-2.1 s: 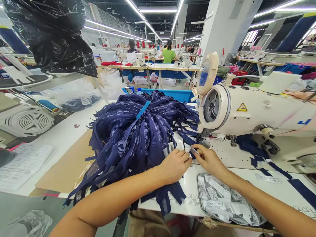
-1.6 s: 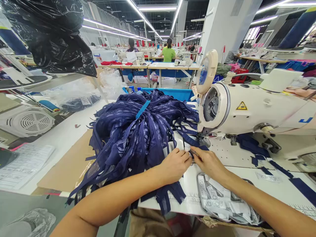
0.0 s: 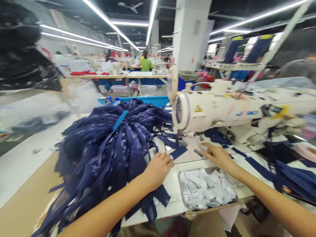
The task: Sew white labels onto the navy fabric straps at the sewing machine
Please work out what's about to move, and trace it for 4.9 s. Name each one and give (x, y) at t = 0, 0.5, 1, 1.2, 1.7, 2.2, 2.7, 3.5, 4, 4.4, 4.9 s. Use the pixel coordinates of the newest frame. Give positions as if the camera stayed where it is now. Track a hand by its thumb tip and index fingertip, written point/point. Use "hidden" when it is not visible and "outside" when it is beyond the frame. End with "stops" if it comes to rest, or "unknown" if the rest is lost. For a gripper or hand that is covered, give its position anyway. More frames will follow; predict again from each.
short navy fabric strap: (178, 152) (180, 153) (160, 142) (158, 144) (155, 140) (156, 141) (169, 150) (187, 153) (185, 155) (180, 155) (180, 155)
small grey metal strip: (198, 153) (199, 154) (199, 154) (199, 154) (199, 154) (199, 154) (199, 152) (198, 149) (198, 146) (178, 151) (177, 151)
left hand: (167, 166)/(172, 163) (169, 156)/(172, 160) (157, 151)/(158, 153) (156, 152)/(157, 153) (155, 154)/(158, 156) (154, 153)/(158, 156) (162, 159)/(166, 163) (172, 164)/(177, 161) stops
right hand: (201, 152)/(199, 147) (222, 166)/(218, 171) (186, 172)/(186, 177) (166, 157)/(167, 161) (155, 150)/(160, 149) (159, 152)/(161, 151) (192, 156)/(192, 158) (198, 151)/(202, 154) (198, 150)/(201, 154) (185, 156)/(188, 162) (186, 156)/(188, 162)

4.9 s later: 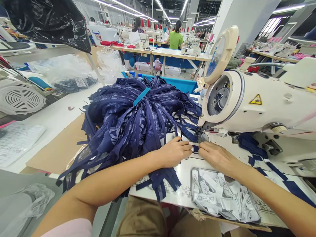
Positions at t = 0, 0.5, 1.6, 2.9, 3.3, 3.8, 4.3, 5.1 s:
short navy fabric strap: (196, 149) (195, 149) (197, 150) (189, 167) (172, 158) (174, 163) (183, 141) (186, 129)
small grey metal strip: (195, 144) (194, 144) (195, 144) (223, 152) stops
left hand: (185, 155)/(190, 154) (185, 155)/(191, 154) (185, 156)/(190, 156) (183, 165)/(178, 169) (175, 163)/(169, 167) (175, 163)/(174, 165) (170, 147)/(168, 159) (183, 147)/(186, 156)
right hand: (204, 151)/(204, 159) (204, 152)/(203, 159) (211, 155)/(206, 161) (194, 163)/(190, 160) (179, 157)/(182, 166) (191, 176)/(189, 187) (229, 196)/(226, 200) (182, 143)/(190, 146)

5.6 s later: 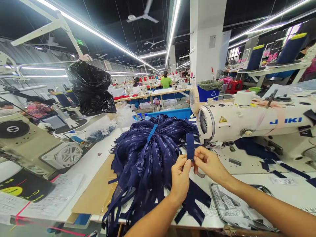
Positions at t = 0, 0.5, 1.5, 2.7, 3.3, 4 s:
right hand: (192, 159)/(197, 160) (193, 159)/(193, 162) (193, 159)/(195, 162) (192, 163)/(194, 167) (192, 160)/(193, 163) (191, 160)/(195, 163)

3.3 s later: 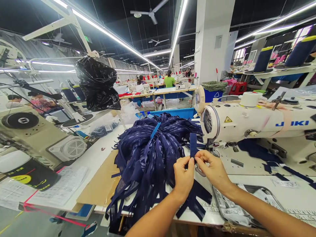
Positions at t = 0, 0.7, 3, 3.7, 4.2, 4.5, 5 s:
short navy fabric strap: (193, 146) (195, 146) (206, 152) (201, 168) (236, 165) (261, 163) (261, 163)
left hand: (193, 159)/(196, 168) (192, 160)/(197, 166) (202, 162)/(202, 169) (205, 171)/(208, 178) (203, 160)/(206, 162) (212, 163)/(219, 162) (205, 166)/(211, 151)
right hand: (196, 158)/(196, 160) (195, 157)/(198, 161) (228, 208)/(228, 216) (212, 170)/(199, 158) (247, 165)/(242, 164) (222, 159)/(218, 171) (220, 160)/(221, 167)

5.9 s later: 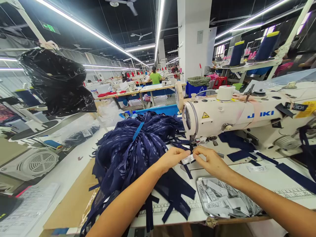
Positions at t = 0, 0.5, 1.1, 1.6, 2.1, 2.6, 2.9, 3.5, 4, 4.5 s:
white printed label: (188, 159) (190, 158) (184, 166) (197, 196) (185, 165) hidden hidden hidden hidden hidden
short navy fabric strap: (187, 163) (188, 162) (180, 164) (195, 198) (183, 167) (195, 155) (197, 157) (196, 158) (196, 158) (193, 158)
left hand: (194, 155)/(188, 163) (191, 159)/(188, 162) (186, 167)/(183, 169) (201, 195)/(192, 196) (187, 165)/(182, 170) (193, 156)/(192, 160) (192, 161)/(190, 164) (193, 163)/(190, 165) (192, 162)/(189, 166) (191, 160)/(189, 165)
right hand: (194, 155)/(196, 161) (193, 154)/(194, 157) (190, 165)/(187, 164) (163, 134)/(163, 135) (202, 156)/(198, 157) (236, 140)/(231, 143) (207, 155)/(202, 158) (201, 156)/(202, 159) (200, 154)/(201, 159) (226, 149)/(224, 150)

